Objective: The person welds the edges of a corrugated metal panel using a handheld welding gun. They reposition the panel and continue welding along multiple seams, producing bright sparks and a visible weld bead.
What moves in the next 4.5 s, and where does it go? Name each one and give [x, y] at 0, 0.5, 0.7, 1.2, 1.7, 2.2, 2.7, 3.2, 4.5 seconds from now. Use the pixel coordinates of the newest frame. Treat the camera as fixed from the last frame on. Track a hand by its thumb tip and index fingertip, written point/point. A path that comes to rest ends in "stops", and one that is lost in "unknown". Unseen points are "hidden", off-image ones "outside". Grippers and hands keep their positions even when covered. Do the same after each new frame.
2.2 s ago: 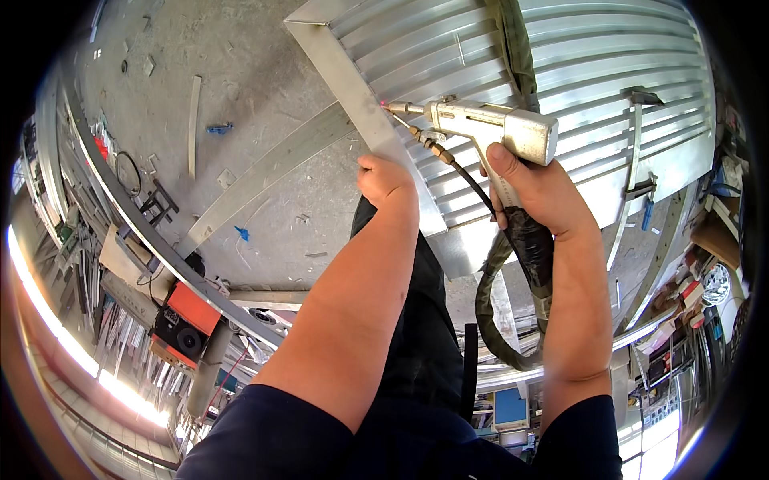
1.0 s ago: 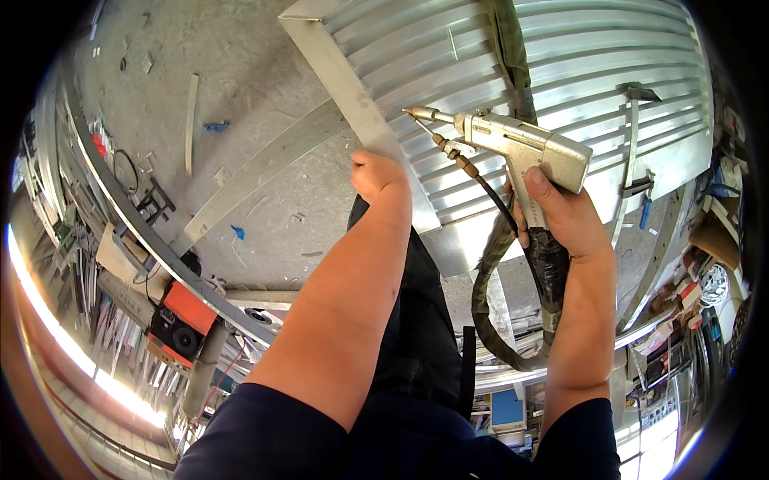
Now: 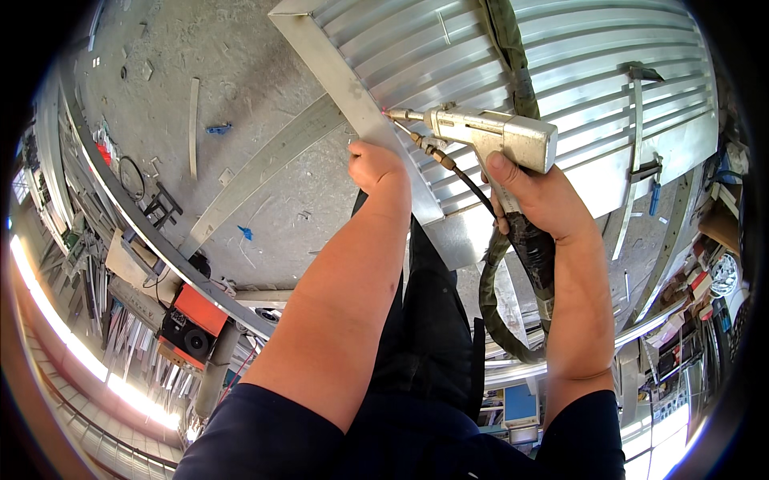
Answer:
silver handheld welding gun with sleeved cable: [493, 133] [493, 136] [494, 141] [517, 157] [500, 162] [500, 168] [523, 185] [510, 192] [521, 209]
right hand: [485, 156]/[487, 175] [487, 160]/[489, 177] [488, 166]/[489, 181] [518, 180]/[508, 192] [497, 186]/[496, 200] [493, 194]/[486, 194] [521, 210]/[515, 204] [507, 215]/[500, 207] [523, 234]/[511, 229]

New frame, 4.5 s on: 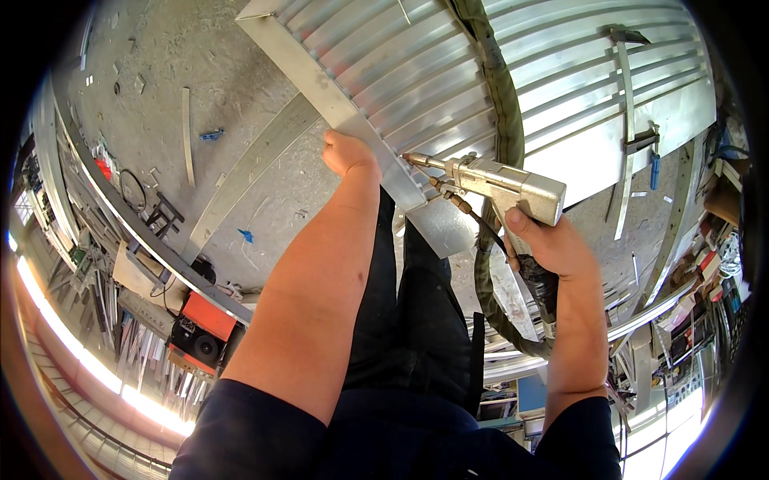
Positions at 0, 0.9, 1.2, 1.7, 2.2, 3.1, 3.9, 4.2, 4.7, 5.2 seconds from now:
silver handheld welding gun with sleeved cable: [505, 187] [495, 199] [498, 205] [506, 209] [503, 211] [530, 226] [513, 229] [513, 230] [536, 235] [523, 319]
right hand: [507, 213]/[497, 210] [485, 225]/[485, 213] [491, 231]/[494, 222] [504, 233]/[500, 227] [497, 235]/[494, 228] [530, 250]/[523, 240] [506, 253]/[502, 239] [504, 255]/[502, 243] [529, 265]/[530, 241] [490, 359]/[503, 316]

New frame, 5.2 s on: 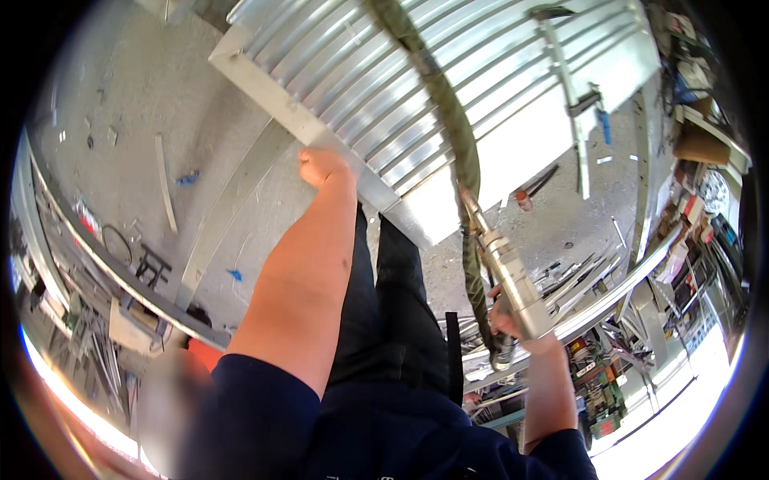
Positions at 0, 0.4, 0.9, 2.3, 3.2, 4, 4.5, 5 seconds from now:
silver handheld welding gun with sleeved cable: [513, 282] [489, 373] [478, 298] [683, 142] [691, 173] [682, 170] [701, 137] [705, 92]
left hand: [301, 152]/[320, 150] [314, 193]/[299, 184] [458, 337]/[452, 340] [661, 173]/[651, 175] [668, 233]/[660, 233] [674, 224]/[660, 224] [697, 194]/[680, 182] [715, 147]/[702, 137]
right hand: [492, 325]/[494, 285] [444, 388]/[463, 371] [506, 418]/[541, 391] [531, 375]/[523, 375] [648, 276]/[643, 277] [678, 245]/[673, 247] [704, 207]/[698, 209] [703, 92]/[698, 93]

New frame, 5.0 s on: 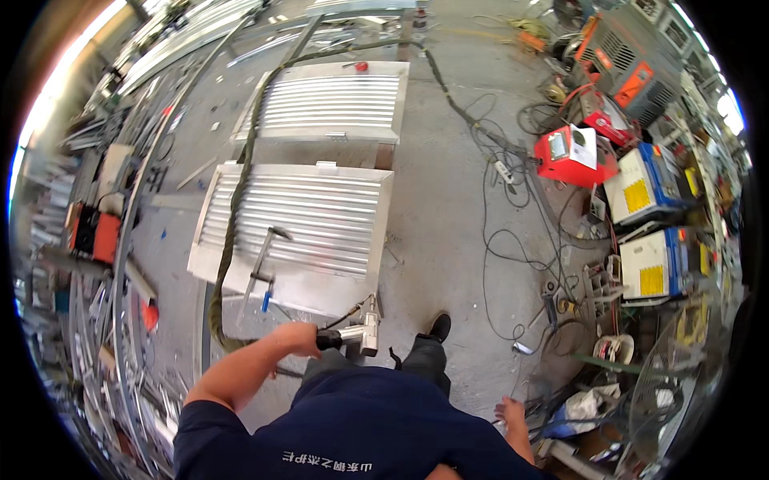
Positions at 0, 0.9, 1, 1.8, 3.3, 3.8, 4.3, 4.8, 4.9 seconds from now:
silver handheld welding gun with sleeved cable: [367, 330] [465, 291] [467, 289] [490, 108] [397, 72] [403, 100] [400, 103] stops
left hand: [318, 359]/[310, 342] [417, 322]/[403, 306] [421, 318]/[406, 304] [487, 135]/[464, 147] [368, 148]/[354, 136] [362, 153]/[359, 138] stops
right hand: [504, 396]/[502, 399] [542, 341]/[537, 345] [538, 336]/[534, 340] [498, 116]/[482, 123] [398, 69]/[405, 78] [408, 101]/[407, 104] [405, 104]/[402, 107] stops

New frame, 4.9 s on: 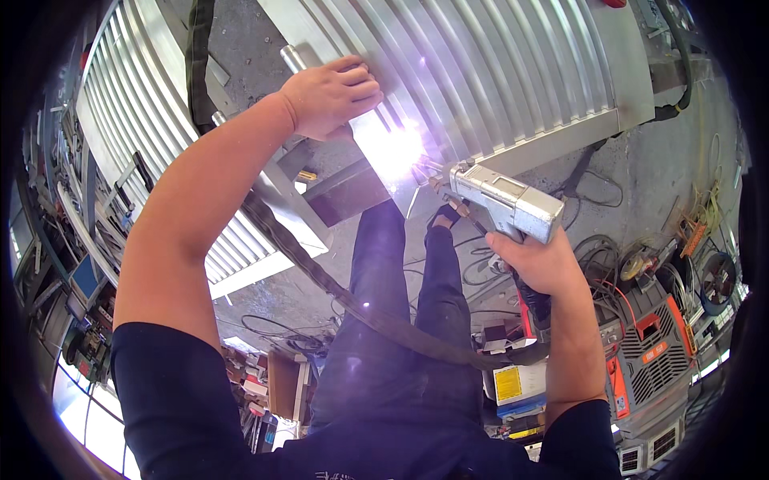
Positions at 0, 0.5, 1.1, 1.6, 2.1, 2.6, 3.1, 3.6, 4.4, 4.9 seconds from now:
silver handheld welding gun with sleeved cable: [506, 199] [510, 210] [518, 218] [515, 201] [510, 197] [509, 197] [510, 205] [536, 226] [609, 345] outside
left hand: [341, 134]/[380, 95] [339, 134]/[381, 95] [340, 132]/[381, 93] [340, 131]/[380, 88] [341, 131]/[381, 88] [341, 132]/[379, 89] [340, 130]/[379, 88] [343, 129]/[381, 87] [274, 251]/[240, 235] [262, 327]/[266, 327]
right hand: [492, 240]/[490, 203] [494, 246]/[496, 215] [505, 258]/[508, 222] [500, 242]/[503, 207] [496, 238]/[496, 203] [493, 234]/[495, 204] [496, 243]/[497, 210] [525, 266]/[529, 241] [582, 413]/[576, 328] outside/[462, 457]

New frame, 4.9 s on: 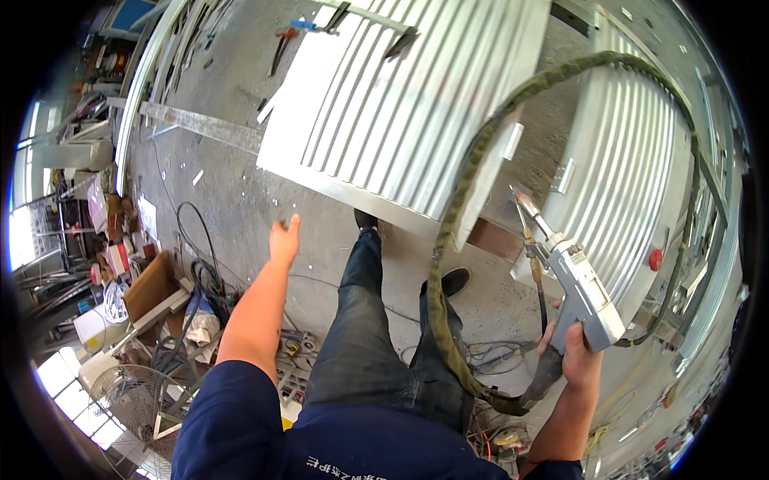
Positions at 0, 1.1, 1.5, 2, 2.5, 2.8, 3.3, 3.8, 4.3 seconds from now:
silver handheld welding gun with sleeved cable: [582, 292] [377, 155] [371, 155] [364, 152] [366, 155] [370, 157] [380, 154] [390, 154] hidden
left hand: [295, 216]/[282, 221] [303, 92]/[281, 98] stops
right hand: [574, 327]/[565, 299] [369, 192]/[380, 173] [364, 187]/[375, 172] [357, 183]/[367, 169] [360, 185]/[368, 170] [363, 187]/[371, 171] [374, 187]/[383, 170] [383, 187]/[393, 171] unknown

